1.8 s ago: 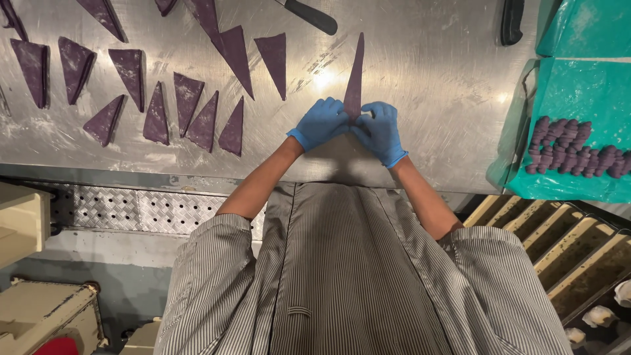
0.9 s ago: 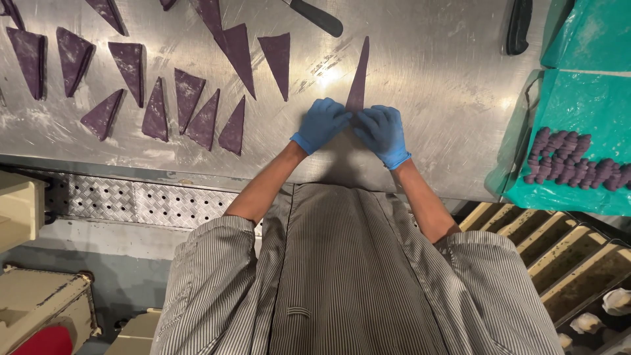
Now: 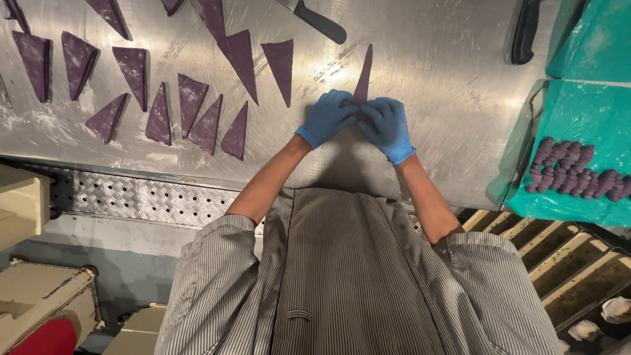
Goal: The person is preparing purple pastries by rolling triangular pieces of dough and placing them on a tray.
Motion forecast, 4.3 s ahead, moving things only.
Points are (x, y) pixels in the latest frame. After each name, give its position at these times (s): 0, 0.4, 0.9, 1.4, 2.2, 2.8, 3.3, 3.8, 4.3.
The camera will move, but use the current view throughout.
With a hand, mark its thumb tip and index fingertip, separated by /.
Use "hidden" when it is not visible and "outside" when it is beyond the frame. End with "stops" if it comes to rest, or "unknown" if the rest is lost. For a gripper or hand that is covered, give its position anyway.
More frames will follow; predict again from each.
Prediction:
purple dough triangle: (362, 87) (364, 84) (372, 91) (378, 117) (390, 128) (400, 133) (403, 135) (415, 135) (468, 145)
left hand: (353, 121)/(355, 110) (356, 119)/(365, 95) (364, 90)/(366, 73) (368, 121)/(381, 108) (378, 138)/(388, 116) (389, 142)/(398, 122) (396, 142)/(406, 119) (414, 142)/(422, 122) (454, 147)/(466, 123)
right hand: (361, 123)/(363, 107) (364, 118)/(366, 104) (374, 103)/(390, 62) (385, 132)/(386, 85) (400, 141)/(402, 97) (412, 140)/(415, 95) (421, 137)/(423, 93) (434, 140)/(437, 101) (470, 155)/(461, 134)

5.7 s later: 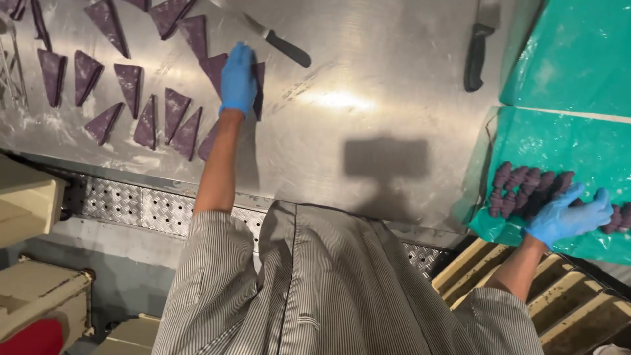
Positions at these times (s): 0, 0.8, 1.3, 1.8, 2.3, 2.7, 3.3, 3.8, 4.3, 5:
purple dough triangle: (258, 83) (289, 133) (299, 147) (292, 135) (294, 128) (298, 115) (303, 111) (299, 121) (306, 127) (299, 127)
left hand: (244, 70)/(242, 43) (295, 131)/(295, 128) (300, 160)/(302, 155) (311, 182)/(309, 153) (314, 180)/(312, 150) (316, 181)/(314, 151) (316, 181)/(315, 151) (295, 167)/(295, 144) (290, 151)/(287, 148) (296, 144)/(300, 131)
right hand: (575, 187)/(596, 188) (308, 158)/(293, 154) (308, 133)/(302, 131) (304, 126)/(302, 122) (303, 113)/(298, 112) (314, 63)/(307, 67) (321, 24)/(315, 31) (308, 102)/(312, 87) (318, 159)/(315, 149) (306, 147)/(308, 141)

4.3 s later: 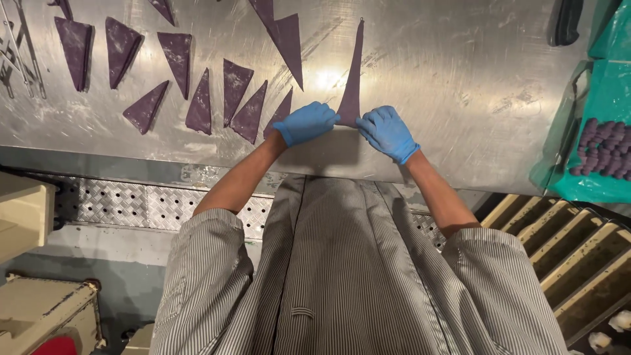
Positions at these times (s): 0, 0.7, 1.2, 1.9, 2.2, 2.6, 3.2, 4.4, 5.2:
purple dough triangle: (351, 95) (345, 96) (347, 94) (346, 90) (345, 91) (345, 89) (345, 82) (359, 92) (396, 123)
left hand: (328, 124)/(326, 122) (336, 116)/(342, 101) (337, 132)/(331, 121) (339, 116)/(341, 102) (339, 124)/(340, 116) (339, 123)/(342, 112) (341, 112)/(340, 102) (353, 90)/(362, 83) (383, 127)/(394, 114)
right hand: (361, 131)/(359, 121) (350, 118)/(353, 111) (347, 134)/(352, 122) (347, 131)/(348, 121) (349, 124)/(350, 114) (347, 121)/(347, 112) (345, 115)/(348, 101) (362, 98)/(367, 59) (406, 134)/(413, 88)

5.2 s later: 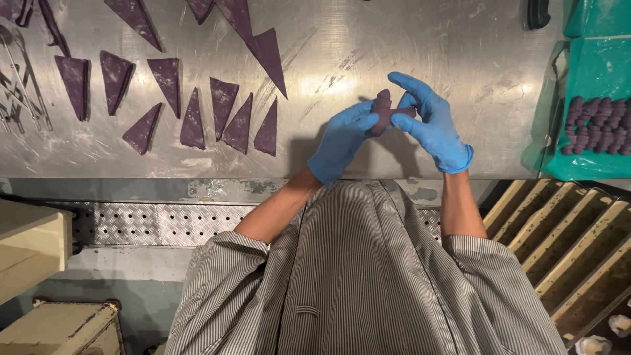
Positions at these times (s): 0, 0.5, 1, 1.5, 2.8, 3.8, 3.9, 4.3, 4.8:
purple dough triangle: (382, 112) (387, 107) (391, 106) (390, 106) (436, 103) (574, 119) (573, 116) (587, 112) hidden
purple dough triangle: (269, 56) (269, 56) (269, 56) (269, 56) (269, 56) (269, 56) (269, 56) (269, 56) (234, 60)
left hand: (371, 119)/(382, 106) (379, 120)/(387, 101) (381, 114)/(390, 98) (385, 116)/(392, 97) (428, 96)/(437, 71) (375, 129)/(372, 133) (371, 126)/(370, 132) (262, 61)/(254, 43) (236, 57)/(236, 31)
right hand: (392, 123)/(394, 77) (397, 119)/(398, 72) (406, 113)/(406, 65) (403, 114)/(405, 68) (449, 107)/(444, 71) (571, 114)/(578, 122) (566, 112)/(573, 125) (592, 110)/(610, 118) (488, 147)/(498, 143)

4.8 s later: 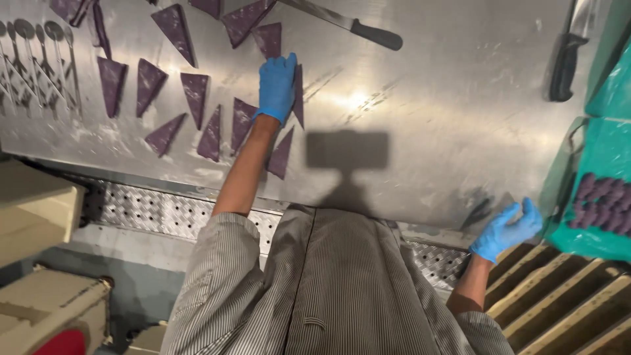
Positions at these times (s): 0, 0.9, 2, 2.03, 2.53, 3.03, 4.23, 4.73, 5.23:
purple dough triangle: (297, 91) (332, 153) (331, 136) (328, 134) (309, 140) (342, 141) (340, 135) (346, 120) (348, 110)
purple dough triangle: (297, 91) (346, 138) (403, 134) (408, 132) (472, 86) (436, 96) stops
left hand: (287, 78)/(293, 55) (342, 154)/(333, 124) (313, 131)/(310, 107) (312, 131)/(308, 107) (305, 137)/(298, 111) (331, 149)/(326, 128) (358, 186)/(351, 155) stops
right hand: (517, 205)/(528, 202) (347, 150)/(346, 142) (419, 147)/(411, 140) (428, 143)/(421, 138) (447, 107)/(452, 99) (362, 129)/(346, 130) (342, 121)/(339, 123) (354, 73)/(349, 77) (363, 20)/(358, 27)

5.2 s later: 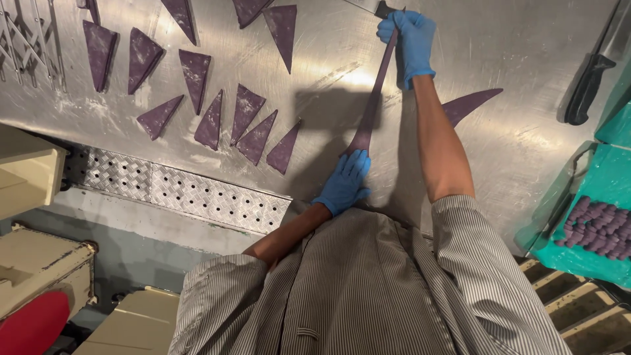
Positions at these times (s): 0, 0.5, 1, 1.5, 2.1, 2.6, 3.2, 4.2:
purple dough triangle: (369, 113) (365, 123) (368, 135) (368, 136) (366, 136) (365, 134) (365, 131) (365, 127)
left hand: (369, 192)/(368, 159) (348, 174)/(357, 156) (346, 153)/(340, 150) (354, 154)/(357, 144) (350, 165)/(349, 155) (355, 154)/(354, 145) (352, 155)/(354, 148) (356, 151)/(361, 139)
right hand: (397, 12)/(390, 19) (393, 104)/(394, 92) (375, 168)/(374, 157) (369, 158)/(371, 153) (362, 171)/(368, 159) (362, 159)/(370, 151) (364, 160)/(366, 152) (362, 154)/(364, 145)

